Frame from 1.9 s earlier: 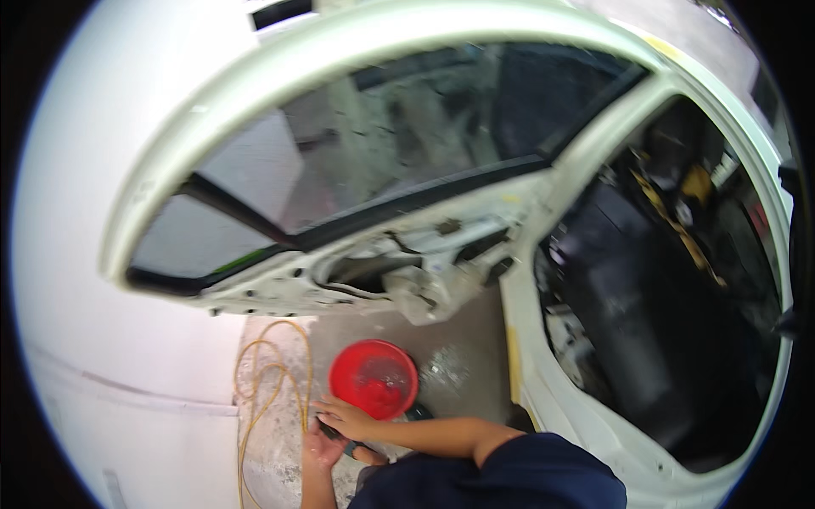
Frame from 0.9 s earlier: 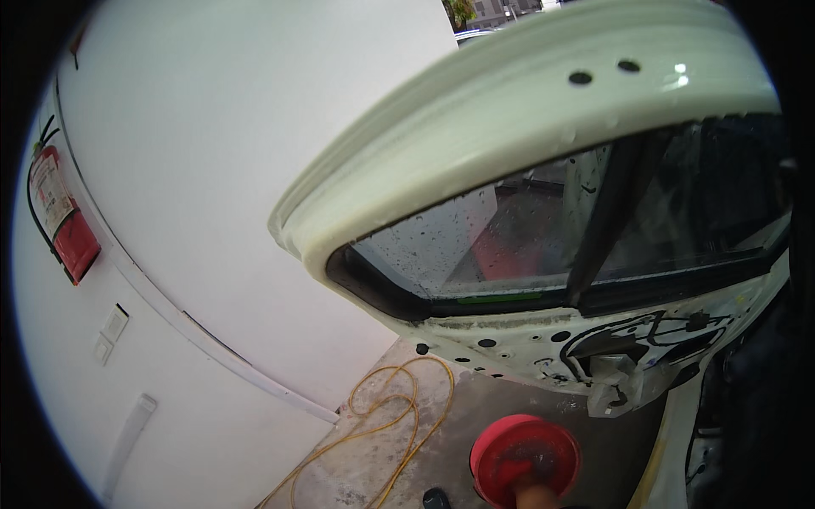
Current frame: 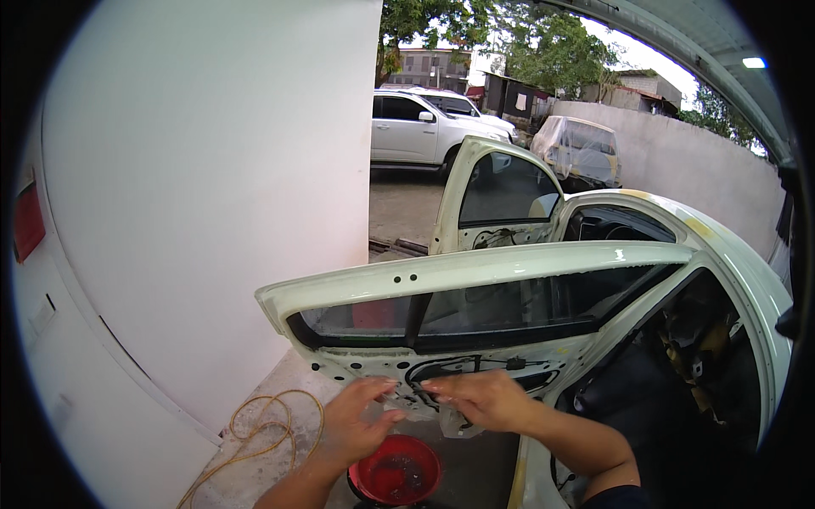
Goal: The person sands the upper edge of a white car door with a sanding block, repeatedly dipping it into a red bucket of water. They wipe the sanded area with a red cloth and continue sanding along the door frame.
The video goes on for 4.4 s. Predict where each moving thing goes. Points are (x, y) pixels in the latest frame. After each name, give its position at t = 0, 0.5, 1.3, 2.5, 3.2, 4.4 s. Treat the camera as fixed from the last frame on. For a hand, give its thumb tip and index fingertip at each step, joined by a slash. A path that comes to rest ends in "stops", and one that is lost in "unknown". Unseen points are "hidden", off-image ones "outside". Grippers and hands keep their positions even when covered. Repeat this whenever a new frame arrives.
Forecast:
black sanding block with sandpaper: (430, 389) (509, 265) (541, 265) (507, 275) (528, 272) (517, 286)
left hand: (397, 407)/(384, 384) (283, 261)/(295, 266) (278, 264)/(288, 274) (274, 263)/(280, 282) (267, 266)/(274, 279) (286, 264)/(287, 277)
right hand: (452, 404)/(430, 387) (538, 297)/(509, 266) (535, 320)/(496, 262) (548, 327)/(507, 278) (565, 329)/(526, 278) (525, 305)/(507, 282)

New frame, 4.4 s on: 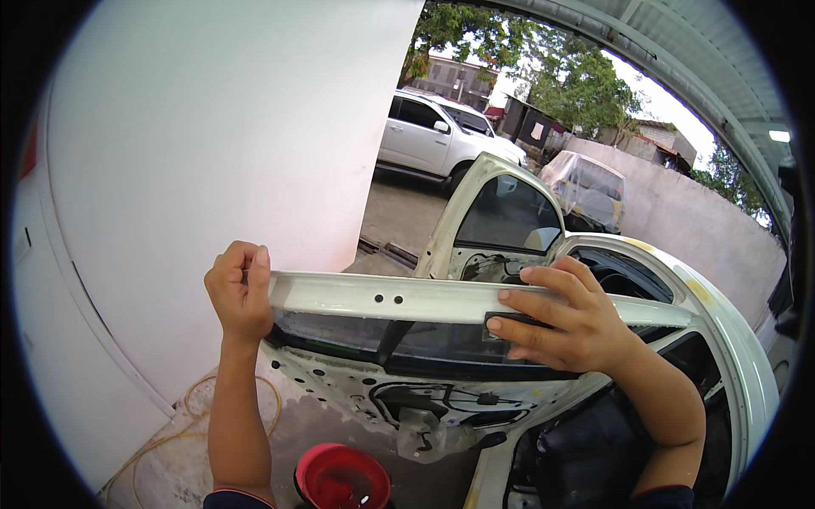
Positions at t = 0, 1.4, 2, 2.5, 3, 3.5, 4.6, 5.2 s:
black sanding block with sandpaper: (513, 327) (554, 322) (568, 330) (545, 326) (514, 325) (285, 304) (319, 302) (435, 312)
white rear car door: (430, 374) (432, 370) (421, 366) (418, 363) (414, 360) (415, 362) (414, 358) (397, 360)
left hand: (261, 252)/(260, 267) (258, 254)/(261, 269) (234, 250)/(257, 267) (226, 261)/(270, 279) (228, 262)/(273, 279) (224, 257)/(271, 260) (226, 252)/(273, 246) (225, 253)/(274, 247)
right hand: (518, 349)/(503, 321) (546, 344)/(549, 319) (547, 333)/(560, 314) (535, 331)/(557, 305) (435, 333)/(454, 310) (369, 320)/(370, 292) (324, 320)/(320, 289) (431, 324)/(446, 300)

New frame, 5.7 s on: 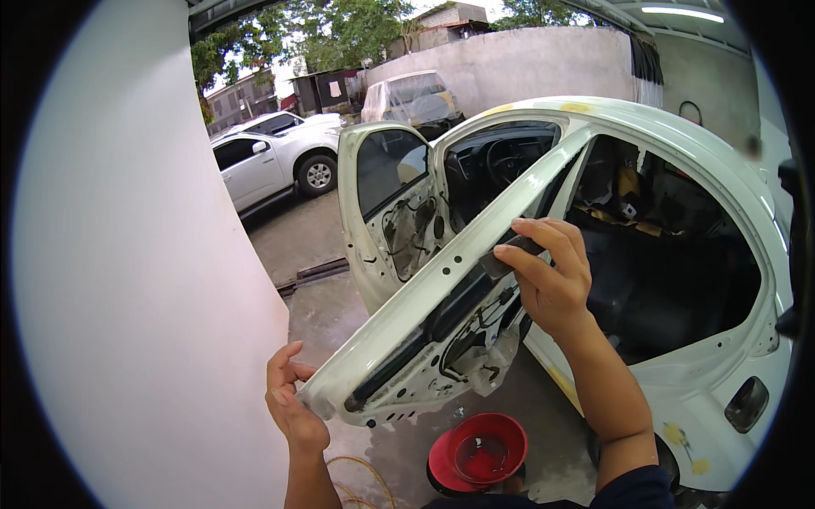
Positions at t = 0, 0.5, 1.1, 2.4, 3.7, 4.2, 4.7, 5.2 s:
black sanding block with sandpaper: (509, 256) (481, 279) (473, 270) (463, 263) (427, 296) (382, 344) (365, 366) (417, 309)
left hand: (276, 387)/(297, 344) (274, 390)/(302, 348) (275, 393)/(306, 350) (272, 387)/(295, 348) (270, 384)/(277, 338) stops
right hand: (517, 259)/(509, 244) (457, 300)/(460, 270) (468, 294)/(462, 277) (350, 416)/(352, 399) (404, 320)/(400, 316) (383, 351)/(385, 347) (372, 371)/(369, 363) (406, 319)/(402, 317)

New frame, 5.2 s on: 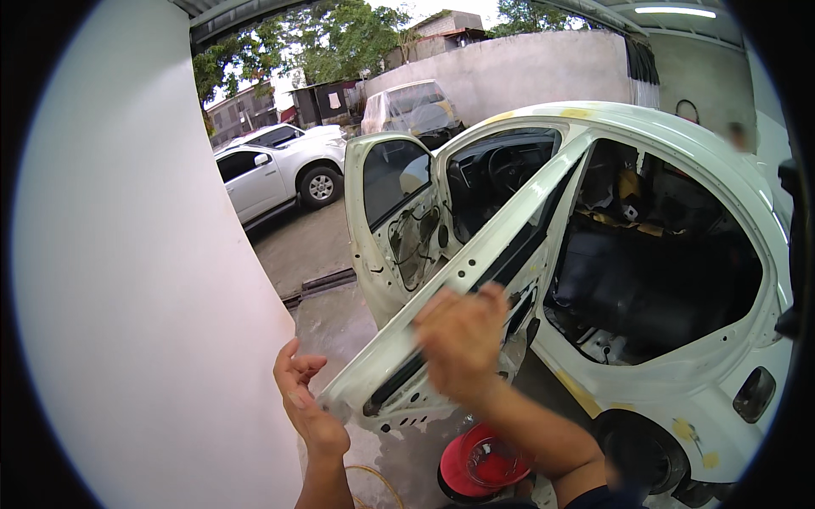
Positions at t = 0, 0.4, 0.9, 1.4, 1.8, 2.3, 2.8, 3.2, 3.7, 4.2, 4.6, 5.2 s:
black sanding block with sandpaper: (436, 313) (432, 325) (412, 337) (475, 269) (401, 366) (498, 239) (489, 263) (493, 290) (472, 312) (466, 321) (385, 385) (527, 265)
white rear car door: (469, 316) (470, 317) (469, 315) (464, 316) (469, 313) (464, 320) (467, 327) (475, 333) (480, 336) (475, 337) (475, 326) (465, 325)
left hand: (294, 390)/(296, 342) (292, 393)/(293, 345) (293, 392)/(293, 343) (288, 393)/(292, 344) (284, 392)/(286, 342) (288, 391)/(289, 343) (293, 395)/(293, 345) (296, 404)/(297, 351) (296, 404)/(302, 352) (298, 402)/(307, 350) (293, 399)/(301, 347) (282, 425)/(271, 382)
right hand: (425, 323)/(421, 322) (431, 320)/(430, 318) (445, 308)/(440, 309) (456, 289)/(454, 296) (434, 315)/(428, 318) (483, 243)/(482, 249) (461, 298)/(475, 277) (473, 314)/(481, 289) (448, 338)/(442, 321) (425, 354)/(421, 344) (413, 361)/(410, 352) (515, 272)/(515, 263)

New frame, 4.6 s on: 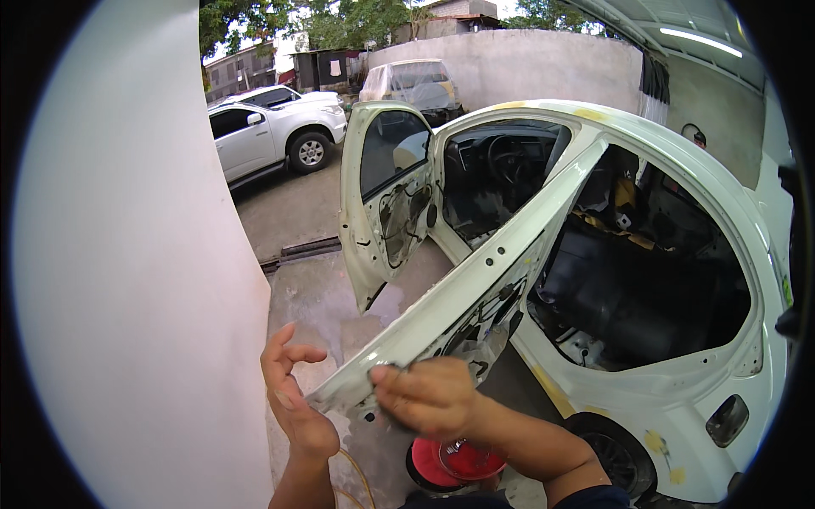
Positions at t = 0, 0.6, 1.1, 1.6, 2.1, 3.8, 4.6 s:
black sanding block with sandpaper: (386, 379) (542, 259) (484, 425) (443, 472) (466, 434) (496, 426) (497, 418)
left hand: (280, 394)/(288, 327) (264, 419)/(250, 364) (473, 422)/(464, 411) (458, 463)/(443, 462) (469, 429)/(467, 424) (498, 433)/(466, 432) (510, 421)/(501, 420)
right hand: (418, 353)/(418, 344) (529, 265)/(531, 256) (481, 411)/(474, 404) (737, 355)/(747, 361) (704, 305)/(686, 308) (505, 408)/(503, 408) (523, 414)/(501, 415)

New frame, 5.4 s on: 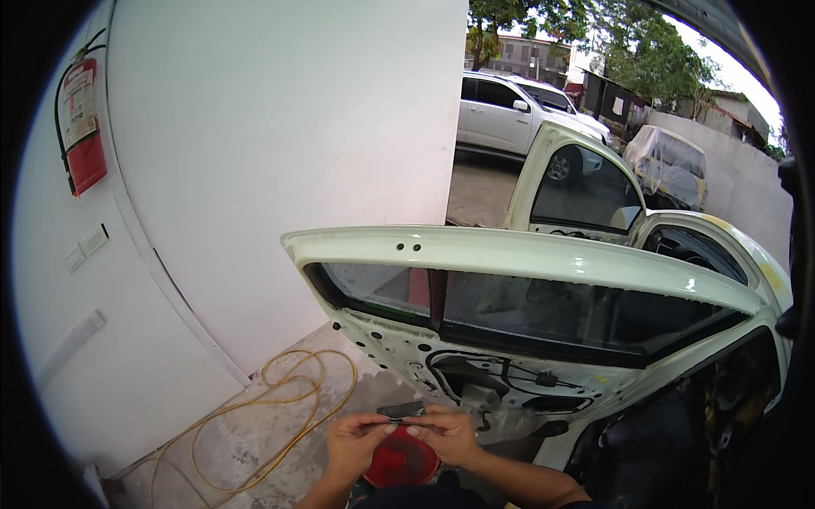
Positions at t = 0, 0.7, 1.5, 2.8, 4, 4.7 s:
black sanding block with sandpaper: (402, 414) (396, 422) (407, 451) (536, 250) (462, 241) (543, 251)
left hand: (390, 427)/(386, 420) (382, 433)/(380, 429) outside/(304, 508) (293, 216)/(316, 218) (294, 212)/(310, 217) (291, 212)/(309, 225)
right hand: (408, 431)/(402, 419) (396, 438)/(388, 425) (403, 455)/(410, 453) (536, 284)/(517, 250) (487, 271)/(472, 248) (554, 284)/(536, 255)

